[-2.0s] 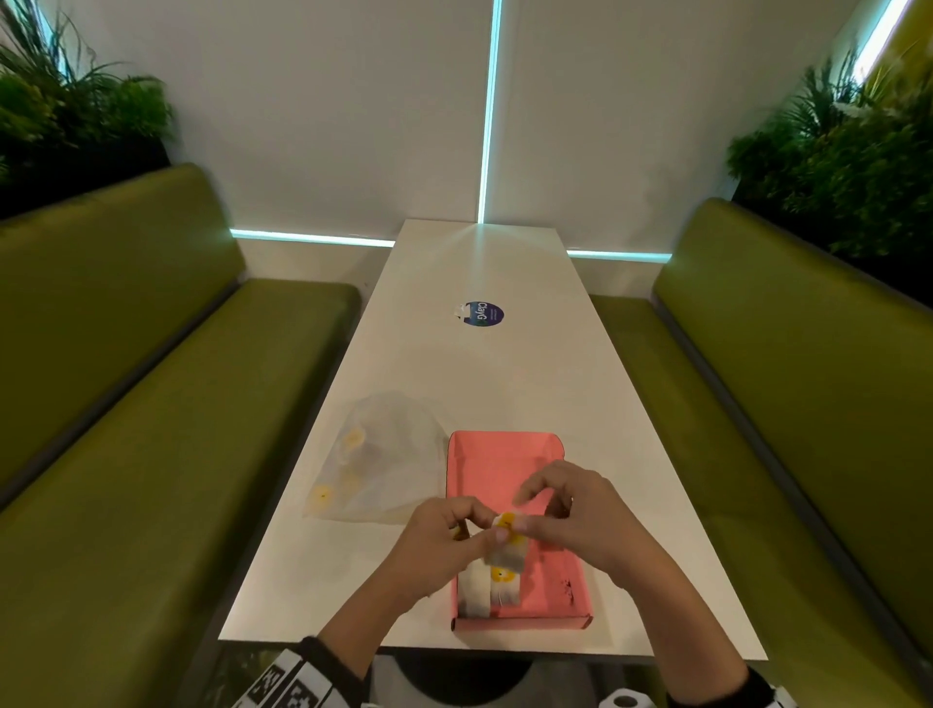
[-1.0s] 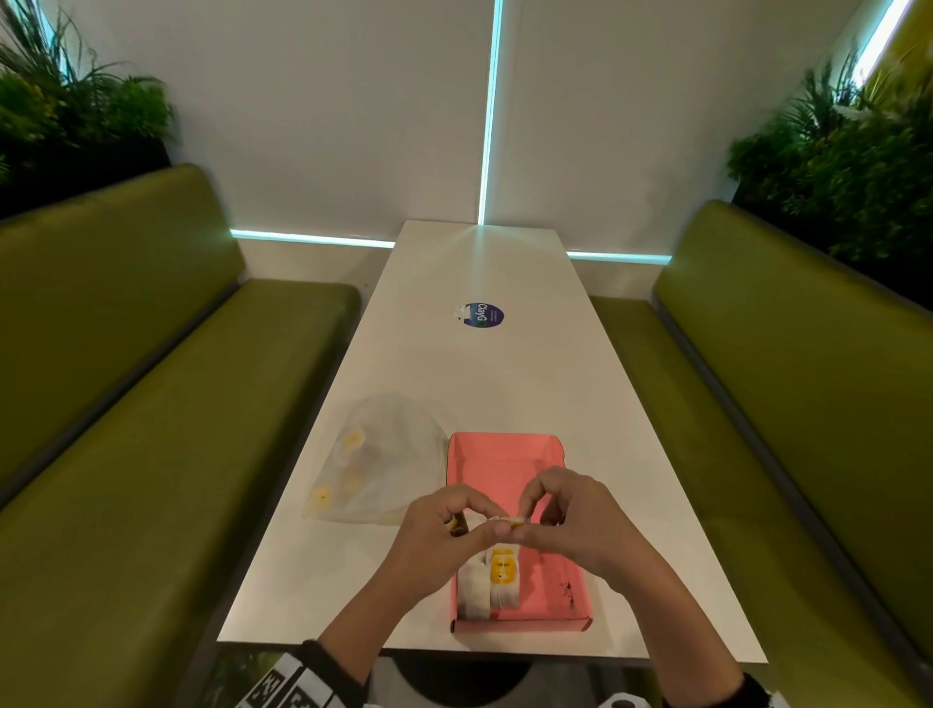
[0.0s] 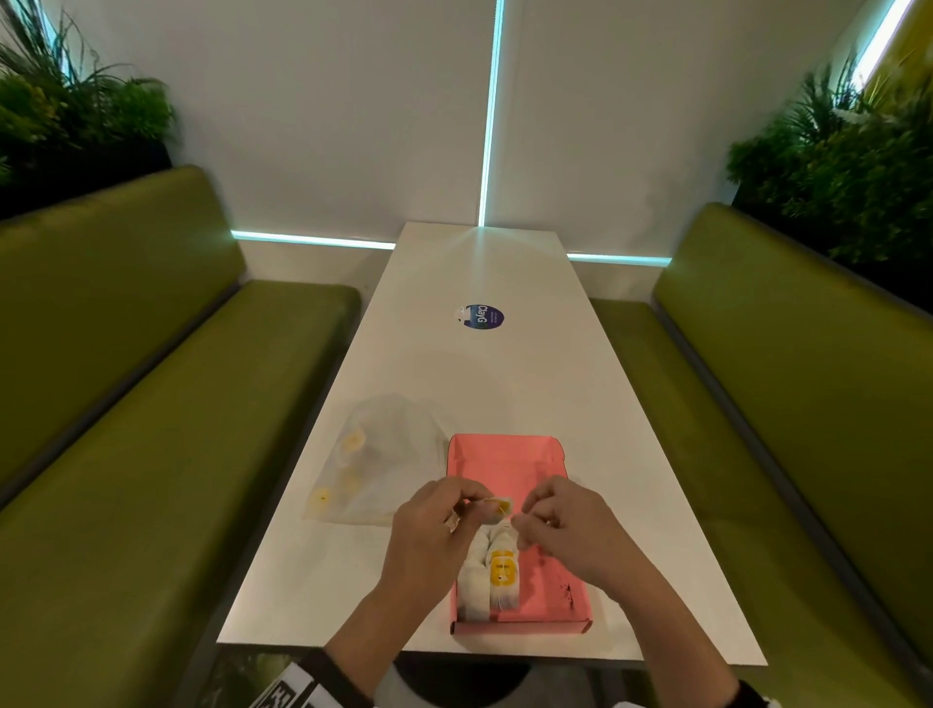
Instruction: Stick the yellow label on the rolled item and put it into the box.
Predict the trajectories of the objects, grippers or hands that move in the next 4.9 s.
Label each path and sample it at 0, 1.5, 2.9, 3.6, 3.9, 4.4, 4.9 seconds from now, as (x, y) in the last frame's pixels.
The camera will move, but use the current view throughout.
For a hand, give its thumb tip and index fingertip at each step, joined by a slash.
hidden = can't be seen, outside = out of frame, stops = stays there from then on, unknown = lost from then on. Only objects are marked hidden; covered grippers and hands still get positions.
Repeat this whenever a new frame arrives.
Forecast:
tea bag with yellow label: (499, 512) (500, 494) (518, 587) (507, 593) stops
tea bag with yellow label: hidden hidden hidden hidden hidden (443, 563) (466, 540)
tea bag with yellow label: hidden hidden hidden hidden hidden (425, 599) (449, 602)
left hand: (501, 506)/(490, 502) (487, 487)/(483, 485) (472, 577)/(454, 505) (456, 600)/(445, 523) (463, 601)/(443, 529) (452, 487)/(469, 475) (447, 467)/(507, 483)
right hand: (510, 516)/(516, 546) (492, 519)/(493, 501) (535, 583)/(527, 571) (508, 585)/(521, 565) (501, 600)/(510, 605) (489, 543)/(488, 537) (474, 533)/(482, 535)

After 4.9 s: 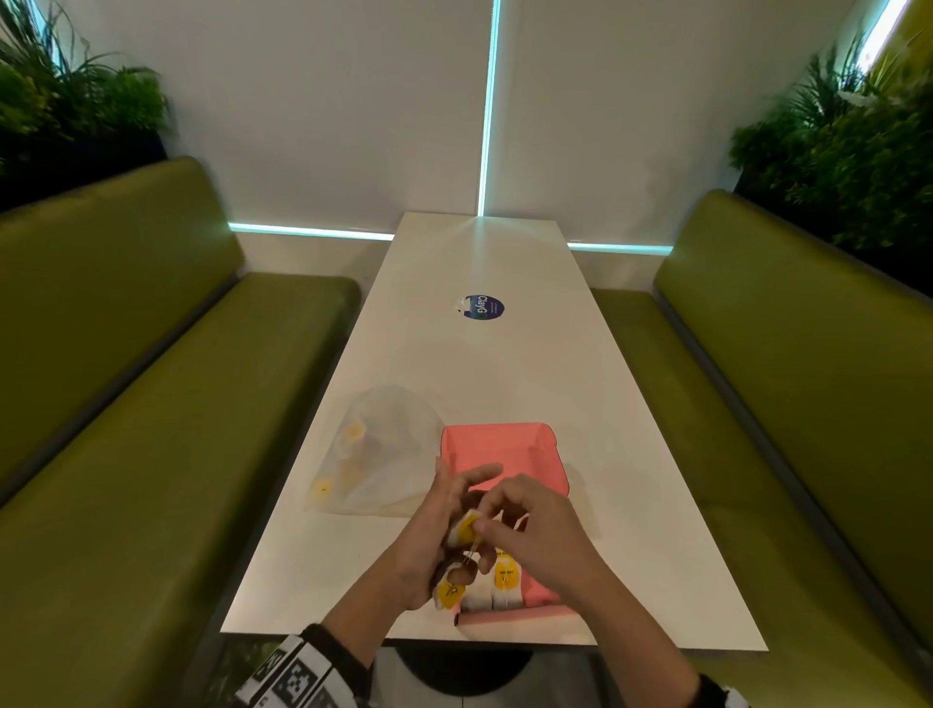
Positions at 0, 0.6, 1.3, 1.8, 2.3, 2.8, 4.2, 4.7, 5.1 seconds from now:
tea bag with yellow label: (466, 530) (548, 448) (506, 504) (498, 491) (500, 478) (508, 481) (495, 475) (551, 463) (547, 539)
tea bag with yellow label: (449, 591) (436, 578) hidden hidden hidden hidden hidden hidden hidden
left hand: (447, 457)/(507, 473) (483, 500)/(486, 476) (511, 495)/(511, 490) (491, 477)/(497, 480) (486, 467)/(486, 456) (501, 486)/(508, 477) (482, 464)/(489, 470) (494, 491)/(492, 480) (499, 564)/(495, 555)
right hand: (474, 523)/(482, 525) (543, 447)/(561, 458) (512, 494)/(516, 489) (506, 497)/(516, 504) (505, 490)/(498, 513) (506, 495)/(483, 469) (509, 504)/(522, 496) (551, 458)/(560, 470) (537, 540)/(551, 548)

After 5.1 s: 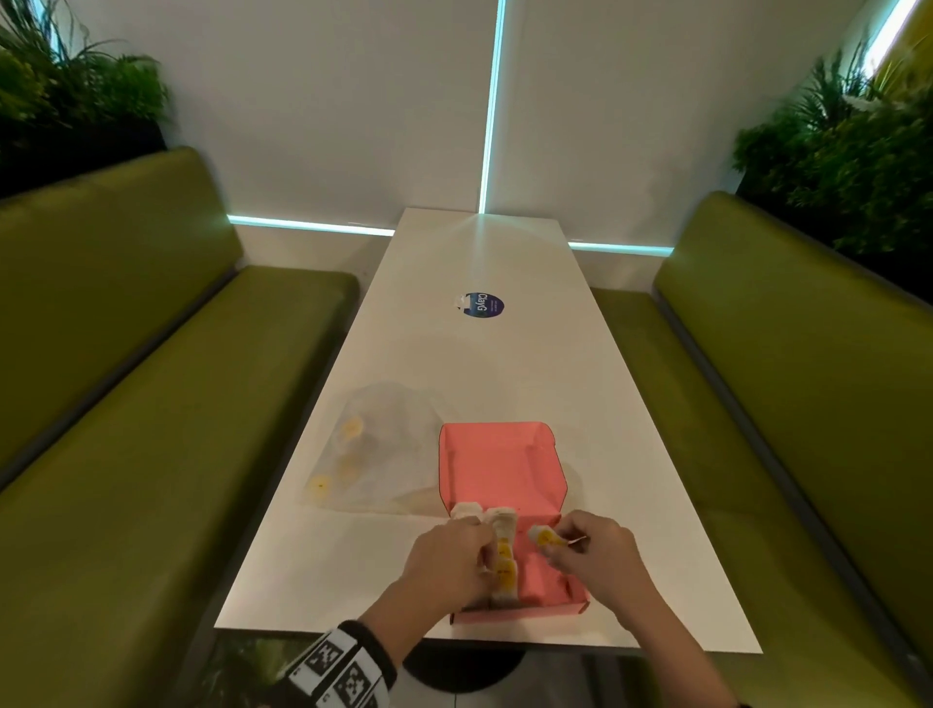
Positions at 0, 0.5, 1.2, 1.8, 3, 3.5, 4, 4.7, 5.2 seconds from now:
tea bag with yellow label: (545, 539) (521, 592) (512, 593) (510, 597) (510, 595) (501, 600) (500, 598) (495, 577) (495, 577)
tea bag with yellow label: hidden hidden hidden hidden hidden hidden hidden (457, 562) (486, 524)
left hand: (496, 563)/(492, 554) (494, 573)/(493, 562) (489, 564)/(489, 539) (493, 586)/(501, 539) (492, 583)/(492, 534) (493, 577)/(492, 529) (491, 572)/(496, 529) (467, 475)/(491, 479) (468, 468)/(492, 460)
right hand: (535, 540)/(549, 548) (513, 596)/(533, 598) (497, 616)/(504, 605) (504, 615)/(510, 603) (508, 599)/(519, 612) (502, 609)/(486, 597) (490, 611)/(511, 621) (515, 567)/(503, 535) (483, 521)/(490, 515)

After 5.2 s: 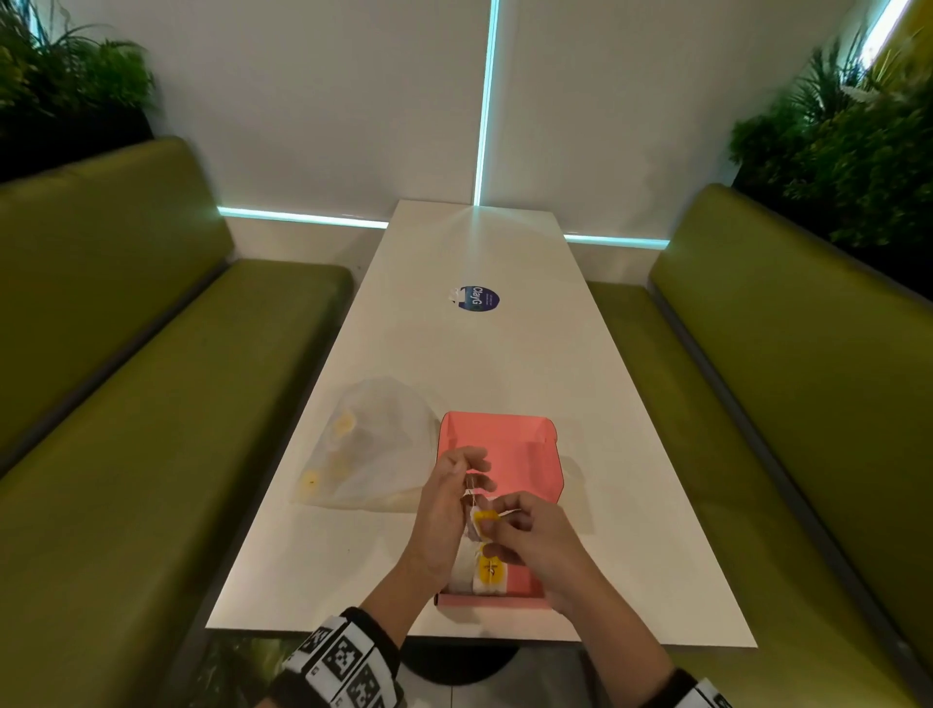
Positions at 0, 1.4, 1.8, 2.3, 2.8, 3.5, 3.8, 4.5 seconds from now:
tea bag with yellow label: (481, 521) (502, 512) (530, 471) (504, 516) (494, 505) (498, 515) (494, 509) (487, 494)
left hand: (463, 465)/(487, 457) (509, 523)/(498, 522) (501, 499)/(500, 478) (511, 505)/(516, 501) (491, 489)/(497, 493) (498, 499)/(501, 467) (495, 492)/(502, 476) (485, 481)/(487, 447)
right hand: (478, 518)/(485, 512) (508, 506)/(497, 456) (529, 471)/(543, 481) (510, 504)/(520, 505) (518, 497)/(521, 507) (511, 504)/(506, 490) (529, 510)/(519, 501) (508, 492)/(513, 500)

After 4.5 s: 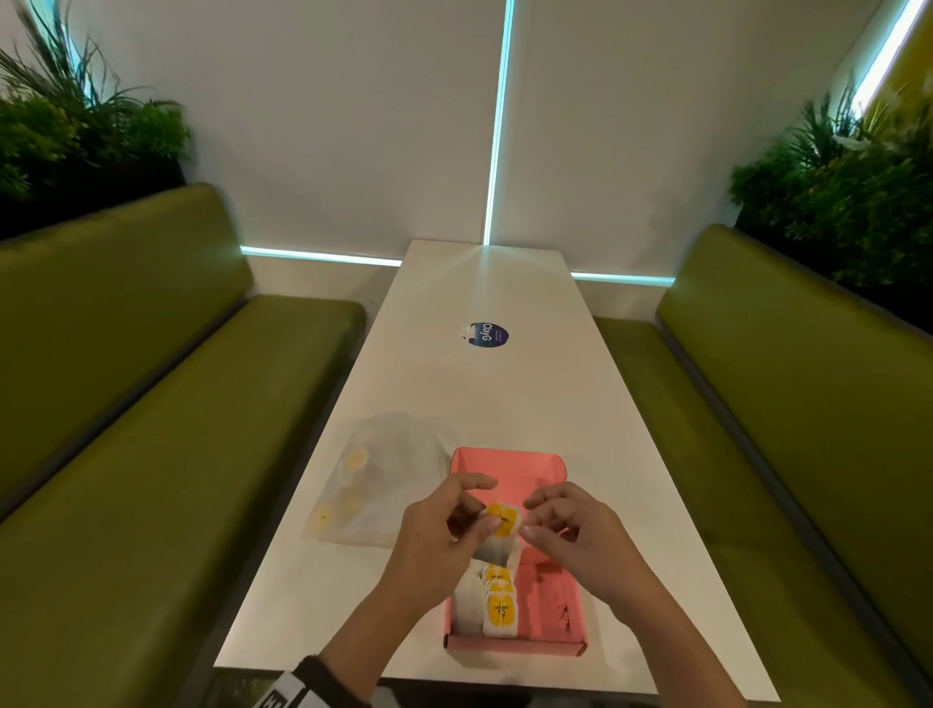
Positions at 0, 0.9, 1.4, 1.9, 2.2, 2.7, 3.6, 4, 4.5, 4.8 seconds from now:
tea bag with yellow label: (499, 531) (515, 521) (512, 530) (512, 530) (514, 533) (514, 532) (529, 611) (518, 622) stops
left hand: (496, 519)/(499, 484) (512, 527)/(520, 509) (510, 530)/(506, 506) (506, 515)/(499, 483) (509, 517)/(501, 488) (509, 520)/(499, 488) (501, 605)/(500, 584) (486, 609)/(493, 584) (490, 596)/(495, 576) (494, 599)/(495, 574)
right hand: (519, 530)/(524, 538) (513, 530)/(508, 509) (516, 553)/(515, 535) (525, 567)/(519, 549) (523, 548)/(521, 552) (505, 554)/(496, 551) (527, 624)/(536, 621) (506, 631)/(527, 635) (499, 631)/(514, 646) (496, 630)/(509, 640)

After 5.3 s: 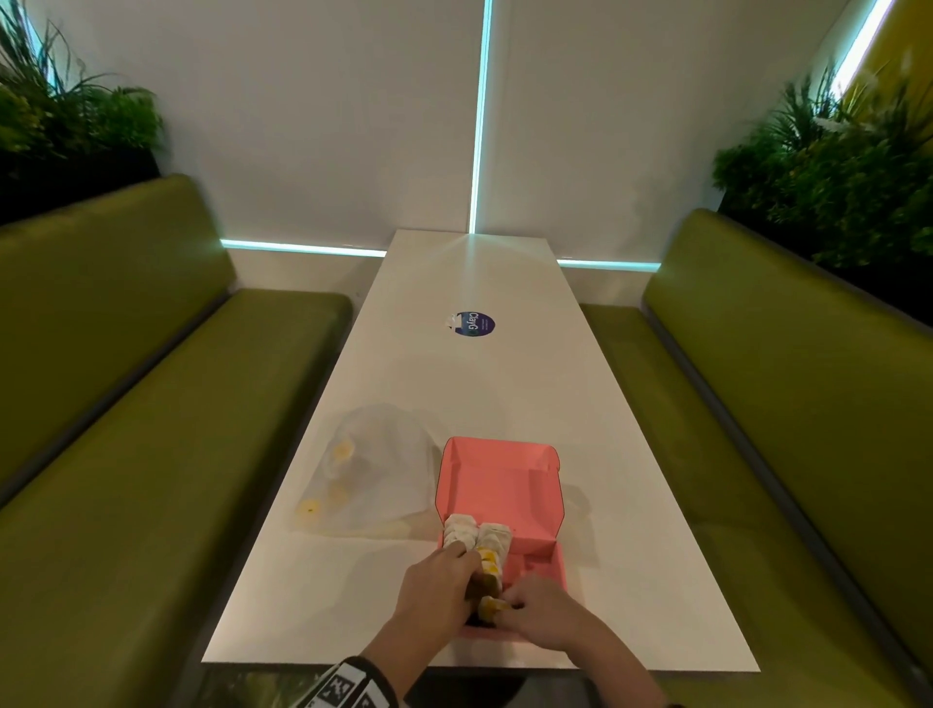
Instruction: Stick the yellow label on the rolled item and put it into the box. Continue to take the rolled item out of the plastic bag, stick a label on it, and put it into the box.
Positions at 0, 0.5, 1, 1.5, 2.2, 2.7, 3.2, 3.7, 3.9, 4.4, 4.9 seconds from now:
tea bag with yellow label: (491, 607) (490, 599) (488, 596) (486, 587) (516, 571) stops
bunch of tea bags with yellow labels: hidden hidden hidden hidden hidden (370, 519) (370, 519) (383, 533) (384, 528) (463, 490) (456, 494)
translucent plastic bag: (367, 474) (367, 474) (367, 474) (367, 474) (366, 479) (348, 525) (357, 532) (388, 546) (387, 543) (383, 516) (355, 549)
left hand: (480, 577)/(480, 556) (477, 572)/(481, 552) (462, 559)/(465, 556) (452, 573)/(450, 565) (374, 536)/(387, 532) (310, 550)/(304, 555) (331, 538)/(303, 491) (353, 584)/(341, 506) (361, 574)/(341, 505) (384, 545)/(377, 511) (482, 483)/(489, 461)
right hand: (486, 612)/(509, 631) (480, 607)/(496, 590) (491, 589)/(507, 576) (485, 620)/(476, 610) (503, 554)/(496, 542) (390, 538)/(389, 532) (359, 553)/(397, 572) (394, 549)/(397, 554) (399, 552)/(392, 552) (467, 501)/(477, 500) (461, 535)/(455, 492)

